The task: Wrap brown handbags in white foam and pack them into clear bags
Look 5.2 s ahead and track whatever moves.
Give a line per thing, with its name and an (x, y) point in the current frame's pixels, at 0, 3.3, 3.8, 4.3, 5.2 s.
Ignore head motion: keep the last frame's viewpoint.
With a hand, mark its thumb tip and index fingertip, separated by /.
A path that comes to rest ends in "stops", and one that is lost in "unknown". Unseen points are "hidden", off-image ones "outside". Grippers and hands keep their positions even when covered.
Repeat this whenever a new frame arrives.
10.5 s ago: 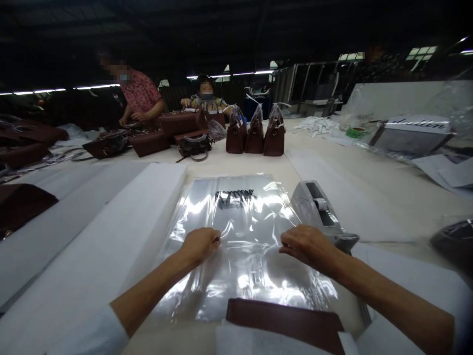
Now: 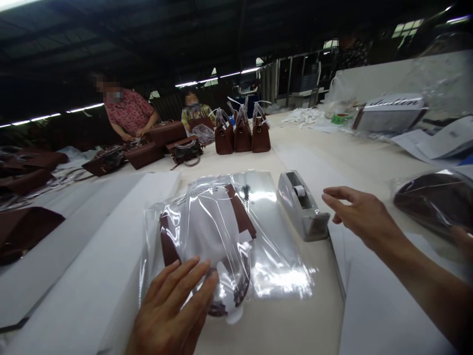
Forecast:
brown handbag wrapped in white foam: (207, 237) (186, 246) (186, 246) (186, 246) (195, 235)
clear plastic bag: (201, 237) (179, 241) (164, 237) (165, 251) (192, 234)
white cardboard sheet: (392, 311) hidden hidden (200, 240) (196, 214)
white cardboard sheet with brown back: hidden (348, 305) (348, 305) (348, 305) (390, 290)
left hand: (200, 296)/(216, 279) (170, 250)/(183, 236) (154, 264)/(167, 256) (145, 291)/(160, 290) (189, 278)/(198, 254)

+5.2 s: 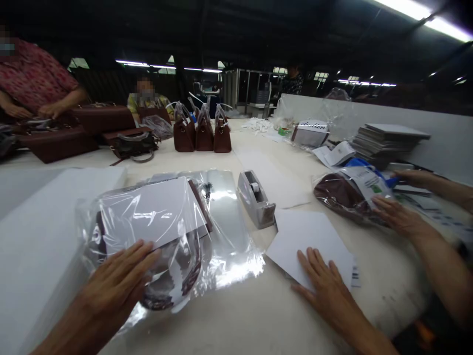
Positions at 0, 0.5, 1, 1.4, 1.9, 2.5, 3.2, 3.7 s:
brown handbag wrapped in white foam: (152, 237) (148, 220) (149, 218) (149, 222) (143, 221) (133, 219) (129, 235) (146, 248)
clear plastic bag: (148, 237) (145, 220) (147, 222) (142, 227) (138, 229) (128, 225) (124, 240) (142, 248)
white cardboard sheet: (152, 215) (147, 201) (149, 199) (144, 203) (135, 204) (124, 199) (117, 210) (140, 222)
white cardboard sheet with brown back: (309, 251) (274, 278) (204, 331) (195, 302) (172, 283) (157, 259) (147, 269) hidden
left hand: (143, 286)/(155, 257) (136, 268)/(155, 247) (141, 265)/(160, 243) (148, 264)/(162, 245) (150, 259)/(160, 243) (118, 244)/(131, 217) (116, 256)/(126, 227) (160, 316)/(151, 279)

